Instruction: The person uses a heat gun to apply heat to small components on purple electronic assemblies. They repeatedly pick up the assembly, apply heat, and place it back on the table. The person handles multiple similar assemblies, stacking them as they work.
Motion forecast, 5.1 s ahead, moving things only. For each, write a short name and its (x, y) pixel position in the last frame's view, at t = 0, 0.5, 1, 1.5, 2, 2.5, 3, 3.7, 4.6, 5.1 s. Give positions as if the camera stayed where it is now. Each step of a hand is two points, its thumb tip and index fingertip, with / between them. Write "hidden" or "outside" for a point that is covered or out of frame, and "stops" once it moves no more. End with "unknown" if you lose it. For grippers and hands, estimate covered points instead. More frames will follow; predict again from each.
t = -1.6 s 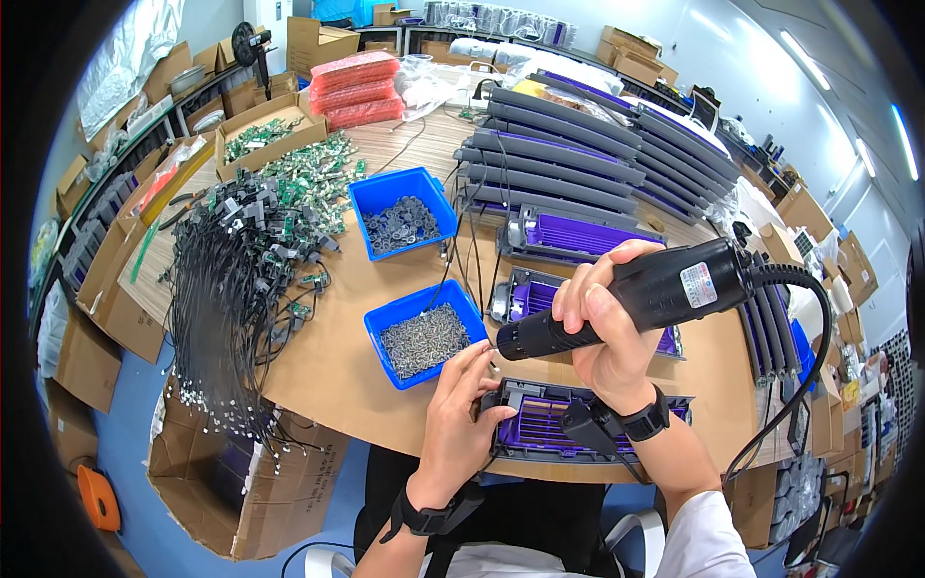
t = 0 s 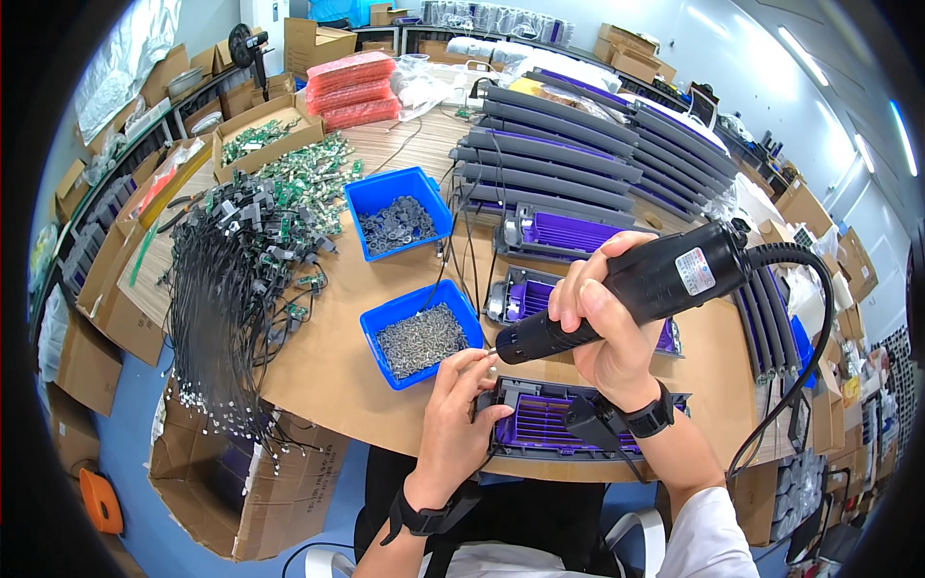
black electric screwdriver: (636, 289) (639, 289) (638, 287) (636, 284) (631, 280) (653, 285) (676, 348) (657, 337) (636, 318) (652, 317)
left hand: (507, 409)/(499, 355) (506, 410)/(500, 360) (507, 411)/(500, 359) (505, 411)/(501, 366) (506, 410)/(504, 370) (505, 407)/(508, 372) stops
right hand: (587, 286)/(608, 238) (588, 287)/(610, 238) (585, 286)/(604, 236) (577, 289)/(599, 236) (573, 287)/(590, 232) (586, 299)/(611, 240) (584, 371)/(615, 308) (572, 364)/(598, 307) (553, 360)/(576, 306) (560, 359)/(577, 303)

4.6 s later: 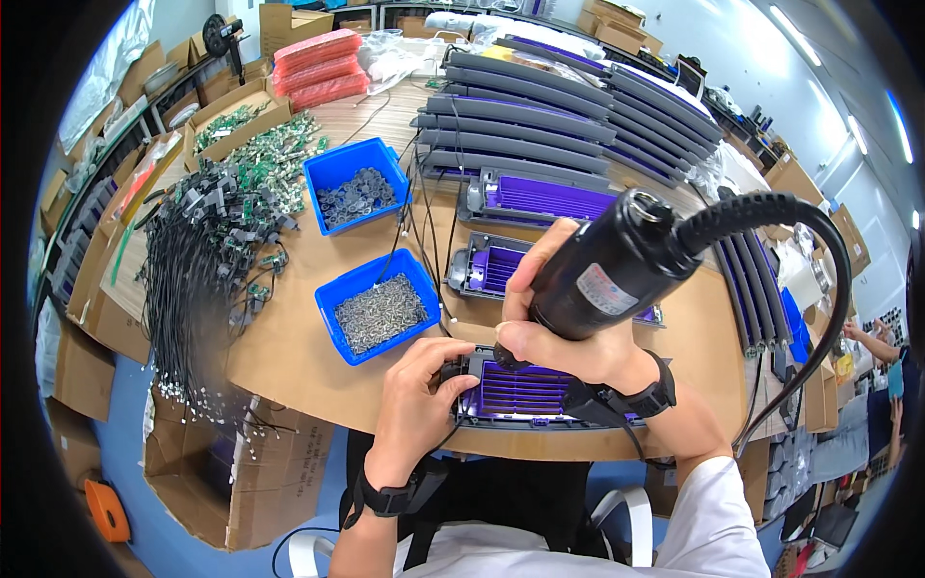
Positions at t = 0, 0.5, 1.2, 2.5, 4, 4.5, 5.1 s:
black electric screwdriver: (596, 282) (611, 280) (503, 237) (560, 223) (559, 227) (586, 249) (537, 277)
left hand: (474, 379)/(470, 348) (473, 381)/(471, 350) (478, 380)/(474, 348) (474, 381)/(438, 311) (476, 385)/(446, 316) (472, 381)/(465, 353) (472, 380)/(465, 346)
right hand: (503, 330)/(525, 270) (505, 328)/(522, 265) (417, 260)/(443, 206) (501, 217)/(532, 165) (491, 232)/(521, 172) (479, 282)/(507, 204) (433, 330)/(452, 261)

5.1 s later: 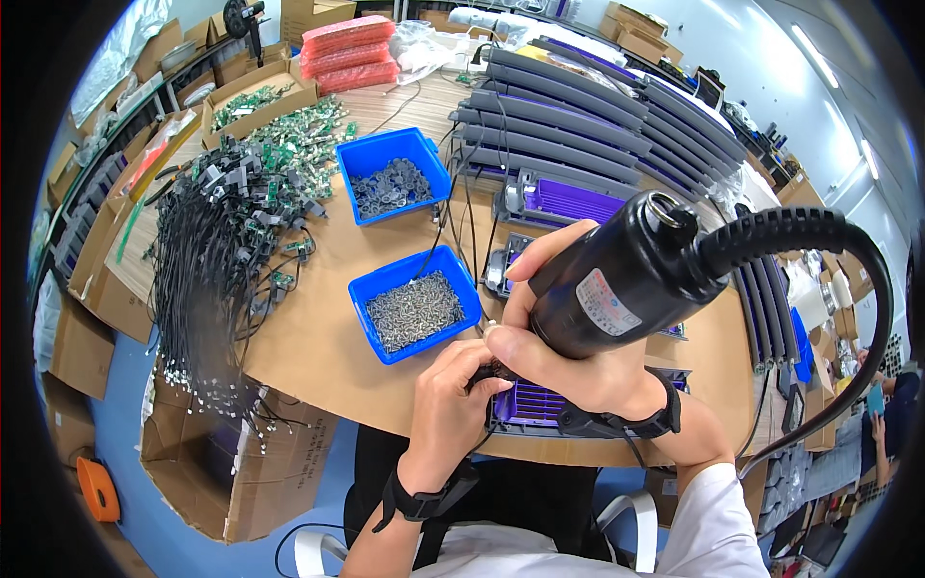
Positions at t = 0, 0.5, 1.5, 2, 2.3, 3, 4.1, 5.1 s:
black electric screwdriver: (607, 289) (599, 291) (587, 284) (581, 286) (703, 305) (677, 451) (726, 432) (673, 341)
purple and grey grille assembly: (582, 405) (578, 406) (578, 405) (580, 401) (584, 395) (596, 410) (622, 123) (580, 105)
left hand: (505, 384)/(501, 350) (507, 380)/(502, 348) (505, 378)/(502, 355) (504, 382)/(497, 350) (513, 381)/(496, 337) (479, 427)/(517, 415) (555, 53)/(553, 32) (527, 78)/(516, 63)
right hand: (495, 336)/(523, 267) (484, 352)/(509, 289) (480, 359)/(496, 300) (485, 358)/(500, 285) (588, 356)/(616, 279) (668, 450)/(684, 413) (707, 426)/(737, 398) (668, 344)/(667, 322)

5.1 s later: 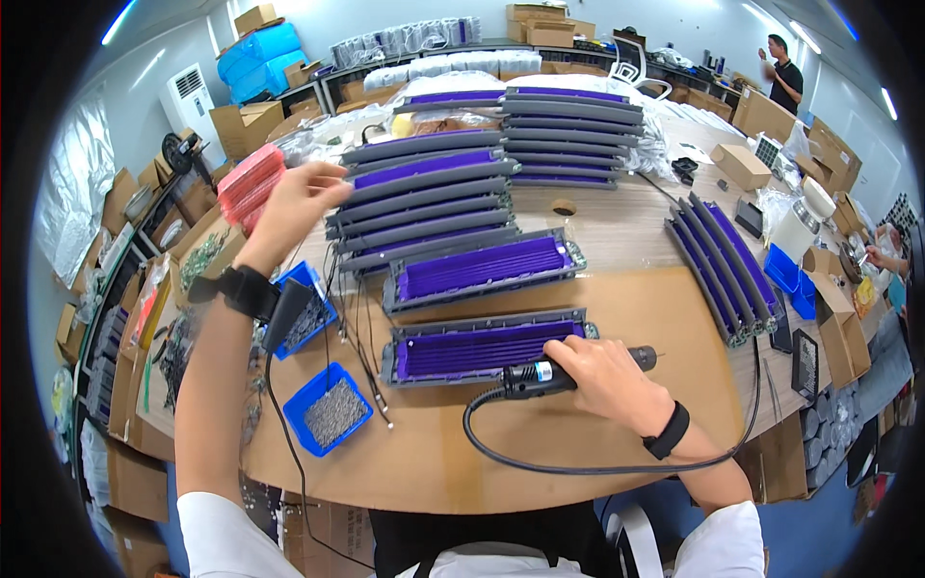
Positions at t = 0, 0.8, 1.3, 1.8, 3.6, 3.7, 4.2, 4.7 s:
black electric screwdriver: (578, 371) (592, 384) (612, 489) (580, 469) (569, 469) (529, 446) (434, 393) (440, 396)
purple and grey grille assembly: (484, 269) (492, 251) (495, 456) (496, 429) (435, 472) (435, 472) (435, 472) (466, 461)
grey bracket with black wire: hidden hidden hidden hidden (338, 478) (380, 444) (406, 436) (404, 433)
left hand: (346, 191)/(341, 177) (422, 294)/(418, 293) (438, 496)/(439, 489) (290, 407)/(284, 407) (321, 488)/(326, 482) (363, 461)/(368, 455) (403, 432)/(410, 431) (419, 449)/(416, 442)
right hand: (577, 374)/(561, 357) (590, 389)/(574, 365) (612, 488)/(596, 456) (578, 476)/(559, 451) (573, 470)/(553, 444) (522, 460)/(499, 422) (431, 423)/(423, 366) (443, 405)/(426, 383)

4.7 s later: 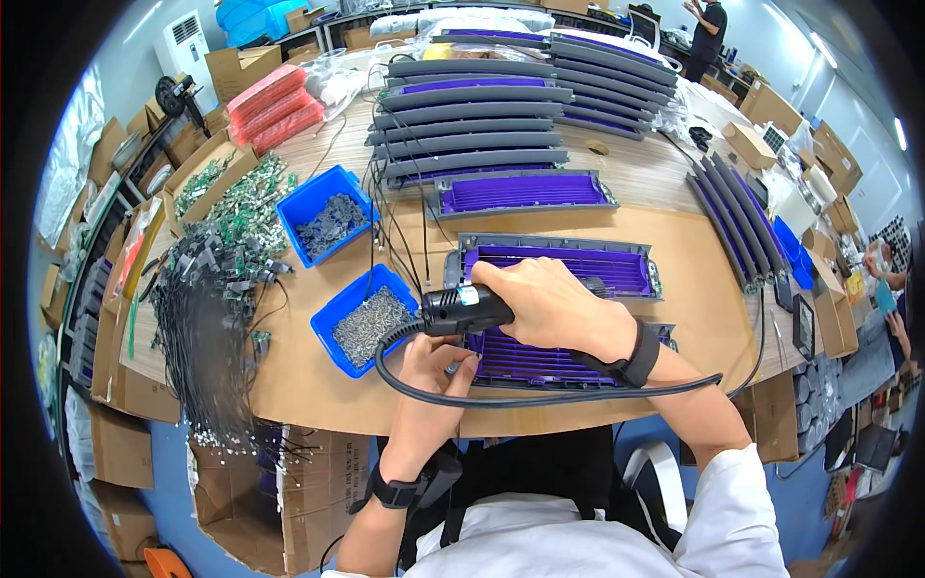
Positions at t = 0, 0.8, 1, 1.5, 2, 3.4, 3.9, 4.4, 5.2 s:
black electric screwdriver: (503, 302) (501, 331) (504, 321) (502, 319) (501, 317) (510, 231) (441, 248) (437, 249) (475, 231)
purple and grey grille assembly: (561, 357) (567, 375) (569, 375) (570, 371) (569, 372) (526, 379) stops
grey bracket with black wire: (457, 347) (465, 366) (467, 362) (472, 358) (476, 361) (451, 364) stops
left hand: (474, 365)/(468, 358) (478, 373)/(467, 349) (480, 374)/(477, 342) (466, 372)/(479, 329) (480, 374)/(477, 343) (461, 375)/(454, 347) (462, 373)/(455, 345) (462, 376)/(456, 346) (462, 376)/(428, 322)
right hand: (504, 314)/(491, 287) (508, 345)/(492, 312) (507, 344)/(491, 309) (502, 342)/(489, 308) (503, 344)/(490, 305) (430, 287)/(436, 224) (378, 282)/(388, 226) (376, 284)/(385, 236) (411, 252)/(427, 196)

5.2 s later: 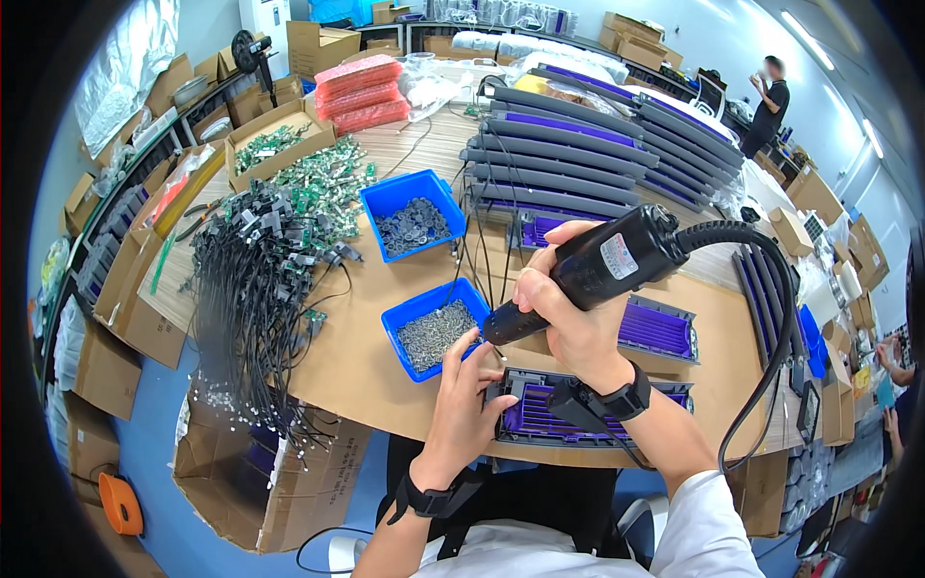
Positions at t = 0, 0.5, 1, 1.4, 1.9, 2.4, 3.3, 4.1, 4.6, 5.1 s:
black electric screwdriver: (587, 273) (595, 273) (592, 272) (593, 273) (594, 275) (599, 273) (634, 274) (649, 323) (634, 324) (623, 323)
left hand: (512, 400)/(494, 343) (510, 402)/(493, 343) (510, 400)/(493, 342) (510, 399)/(492, 342) (509, 398)/(491, 345) (508, 396)/(488, 340) (508, 398)/(505, 356) (509, 397)/(510, 369) stops
right hand: (524, 277)/(550, 229) (530, 276)/(556, 230) (524, 281)/(549, 237) (529, 278)/(555, 231) (525, 279)/(551, 234) (530, 276)/(556, 229) (559, 284)/(589, 230) (571, 349)/(591, 297) (554, 364)/(571, 312) (545, 361)/(568, 310)

